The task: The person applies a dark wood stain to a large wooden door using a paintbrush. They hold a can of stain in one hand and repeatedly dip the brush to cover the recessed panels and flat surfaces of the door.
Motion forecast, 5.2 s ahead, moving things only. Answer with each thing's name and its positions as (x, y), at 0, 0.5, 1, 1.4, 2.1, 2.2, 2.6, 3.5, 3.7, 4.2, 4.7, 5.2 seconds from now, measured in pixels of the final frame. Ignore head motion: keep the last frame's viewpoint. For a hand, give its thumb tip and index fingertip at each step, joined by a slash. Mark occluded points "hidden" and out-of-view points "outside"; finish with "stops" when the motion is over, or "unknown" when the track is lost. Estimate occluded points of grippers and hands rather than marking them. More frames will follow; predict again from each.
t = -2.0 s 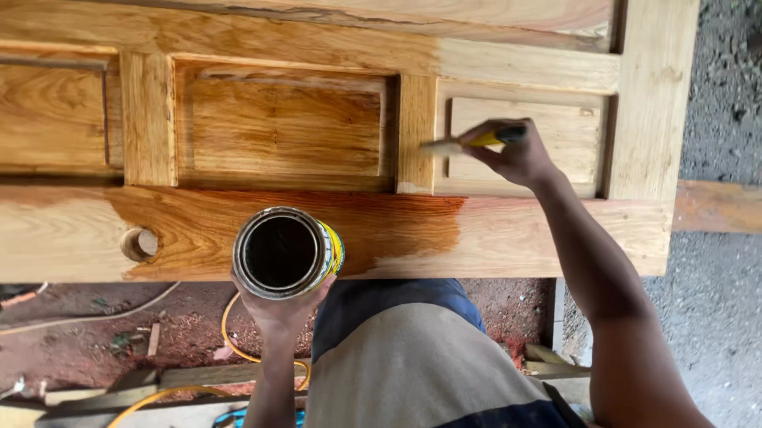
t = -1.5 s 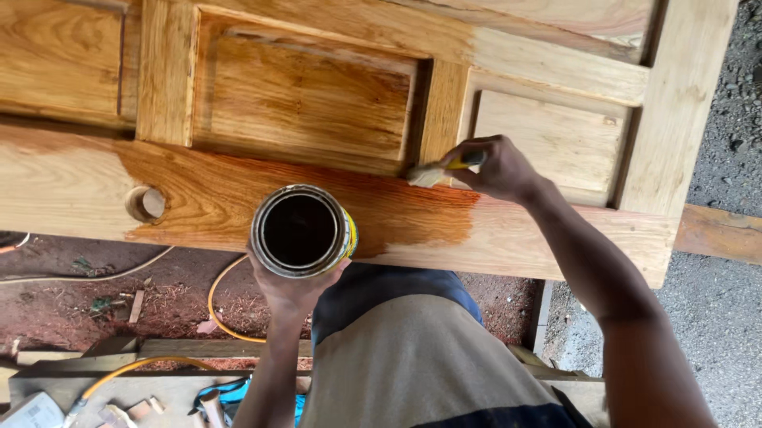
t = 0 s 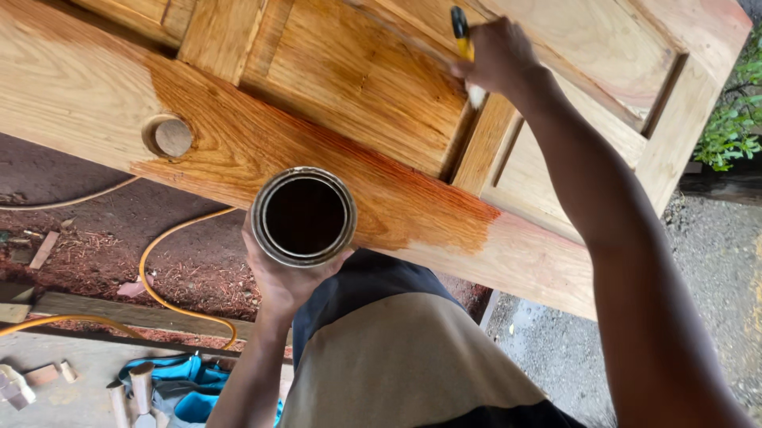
yellow and green stain can: (304, 216) (317, 218) (368, 206) (446, 210) (477, 207) (477, 205) (406, 207) (386, 210) (368, 213) (353, 210) (342, 210) (347, 223)
yellow-handled paintbrush: (467, 53) (469, 48) (494, 99) (598, 188) (612, 212) (621, 207) (529, 150) (531, 109) (528, 108) (514, 154) (500, 129) (496, 153)
left hand: (350, 250)/(261, 204) (358, 251)/(273, 202) (391, 244)/(334, 188) (446, 246)/(418, 177) (475, 243)/(451, 174) (479, 242)/(454, 172) (430, 254)/(402, 187) (398, 250)/(354, 215) (395, 248)/(331, 194) (382, 253)/(309, 200) (366, 257)/(298, 210) (378, 261)/(306, 204)
right hand: (453, 88)/(467, 72) (462, 71)/(474, 58) (481, 107)/(498, 102) (584, 198)/(589, 172) (592, 207)/(604, 203) (603, 201)/(614, 198) (518, 149)/(525, 145) (527, 107)/(527, 105) (530, 103)/(525, 119) (508, 143)/(502, 156) (489, 128)/(499, 148) (499, 138)/(499, 141)

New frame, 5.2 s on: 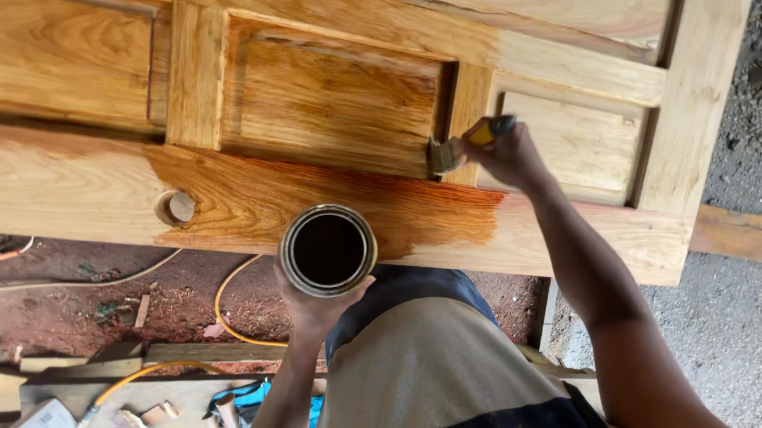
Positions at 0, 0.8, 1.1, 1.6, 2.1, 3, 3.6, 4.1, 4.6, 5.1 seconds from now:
yellow and green stain can: (329, 250) (455, 237) (468, 232) (474, 219) (396, 219) (443, 236) (417, 227) (398, 231) (398, 240) (388, 235)
yellow-handled paintbrush: (470, 141) (477, 232) (550, 223) (612, 231) (576, 122) (564, 116) (594, 105) (549, 162) (555, 152) (550, 159)
left hand: (369, 278)/(285, 242) (451, 265)/(429, 205) (456, 266)/(444, 202) (477, 254)/(451, 189) (423, 250)/(366, 204) (453, 262)/(424, 237) (413, 246)/(465, 260) (422, 268)/(364, 238) (419, 270)/(383, 257) (415, 275)/(350, 254)
right hand: (470, 126)/(470, 128) (467, 240)/(466, 225) (530, 228)/(536, 220) (596, 226)/(602, 221) (580, 118)/(572, 114) (567, 107)/(561, 111) (581, 111)/(579, 114) (549, 158)/(542, 159) (545, 167)/(542, 159) (552, 155)/(549, 149)

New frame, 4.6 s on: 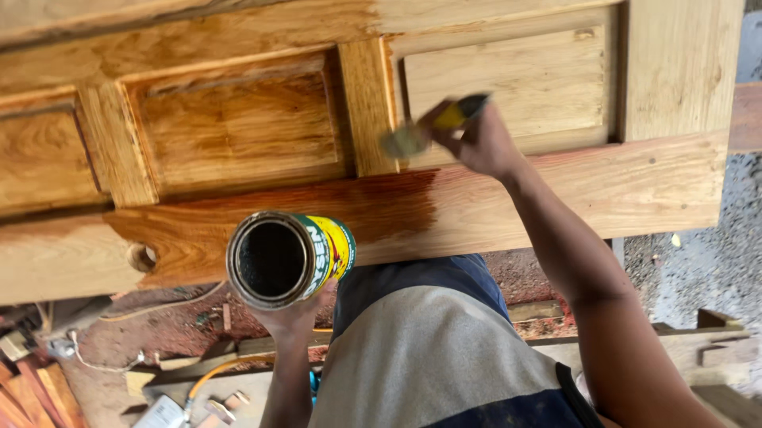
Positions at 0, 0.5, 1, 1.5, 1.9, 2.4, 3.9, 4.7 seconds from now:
yellow and green stain can: (288, 258) (292, 251) (295, 250) (290, 253) (267, 256) (314, 227) (246, 238) (235, 243)
yellow-handled paintbrush: (433, 126) (426, 137) (406, 148) (365, 119) (366, 148) (282, 231) (353, 52) (429, 25)
left hand: (331, 278)/(256, 284) (336, 281)/(246, 280) (336, 281)/(252, 253) (331, 274)/(251, 247) (301, 272)/(233, 246) (338, 257)/(270, 210) (289, 258)/(205, 236) (276, 256)/(198, 243)
right hand: (426, 146)/(420, 138) (426, 132)/(420, 126) (405, 143)/(403, 142) (355, 128)/(365, 121) (368, 155)/(364, 147) (282, 242)/(271, 226) (346, 68)/(359, 45) (414, 39)/(417, 26)

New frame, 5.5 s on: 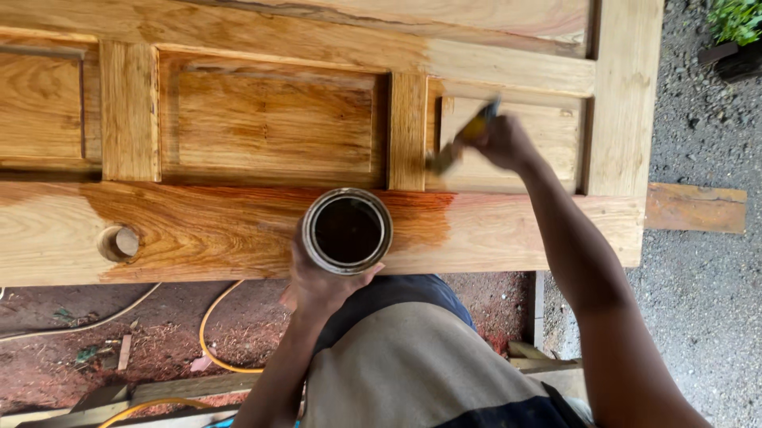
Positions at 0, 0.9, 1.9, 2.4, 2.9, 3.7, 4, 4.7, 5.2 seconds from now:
yellow and green stain can: (348, 231) (443, 234) (366, 203) (376, 213) (397, 216) (472, 206) (493, 213) (476, 199) (435, 207)
yellow-handled paintbrush: (464, 137) (508, 215) (552, 133) (584, 123) (543, 120) (623, 174) (530, 204) (634, 190) (611, 125)
left hand: (378, 265)/(310, 221) (444, 268)/(415, 203) (392, 236)/(343, 181) (402, 248)/(349, 185) (419, 252)/(373, 190) (478, 242)/(448, 175) (486, 250)/(474, 180) (484, 236)/(455, 170) (454, 246)/(417, 177)
right hand: (462, 138)/(465, 135) (494, 221)/(496, 203) (556, 137)/(559, 136) (574, 122)/(575, 125) (551, 117)/(552, 118) (621, 177)/(618, 160) (516, 207)/(521, 196) (636, 187)/(635, 187) (617, 127)/(621, 126)

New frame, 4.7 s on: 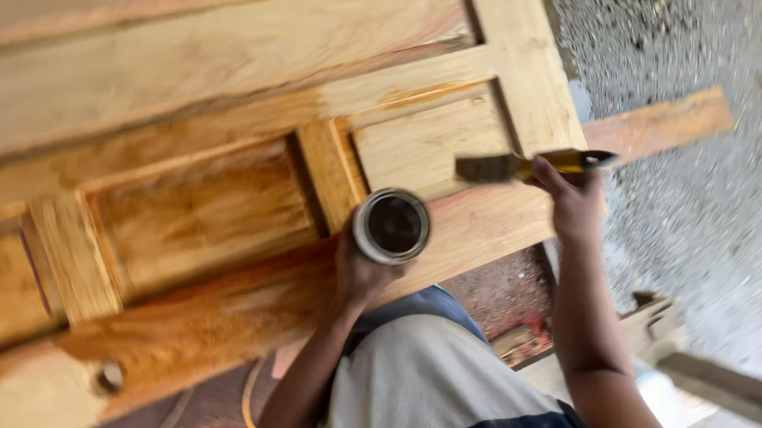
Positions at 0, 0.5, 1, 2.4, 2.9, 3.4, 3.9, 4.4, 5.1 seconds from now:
yellow and green stain can: (392, 226) (344, 254) (342, 261) (302, 296) (310, 289) (353, 263) (432, 215) (439, 209) (356, 216)
yellow-handled paintbrush: (533, 165) (510, 103) (516, 99) (383, 125) (407, 121) (496, 86) (513, 130) (508, 166) (474, 141)
left hand: (414, 257)/(361, 207) (379, 282)/(314, 235) (375, 283)/(311, 244) (340, 317)/(294, 299) (349, 311)/(279, 280) (392, 288)/(325, 250) (452, 250)/(397, 200) (451, 248)/(406, 187) (387, 247)/(326, 197)
right hand: (532, 163)/(534, 161) (515, 102)/(519, 99) (516, 97)/(519, 93) (388, 145)/(376, 139) (415, 131)/(400, 127) (487, 90)/(484, 82) (512, 133)/(502, 125) (497, 169)/(503, 162) (471, 135)/(480, 132)

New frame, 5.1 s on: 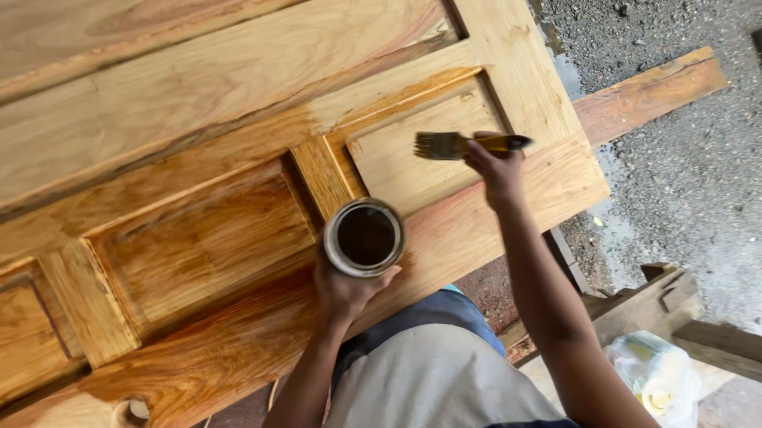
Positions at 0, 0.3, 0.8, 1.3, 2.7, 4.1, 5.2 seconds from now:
yellow and green stain can: (363, 238) (310, 274) (297, 309) (302, 308) (305, 306) (313, 305) (429, 229)
yellow-handled paintbrush: (472, 145) (447, 115) (399, 97) (348, 105) (312, 118) (331, 104) (446, 208)
left hand: (398, 265)/(331, 222) (331, 299)/(283, 261) (339, 319)/(261, 314) (337, 314)/(341, 323) (350, 315)/(308, 317) (355, 319)/(273, 317) (447, 262)/(392, 214)
right hand: (468, 140)/(477, 135) (441, 111)/(443, 107) (401, 100)/(392, 92) (366, 104)/(356, 90) (318, 119)/(299, 120) (324, 106)/(320, 107) (433, 223)/(427, 210)

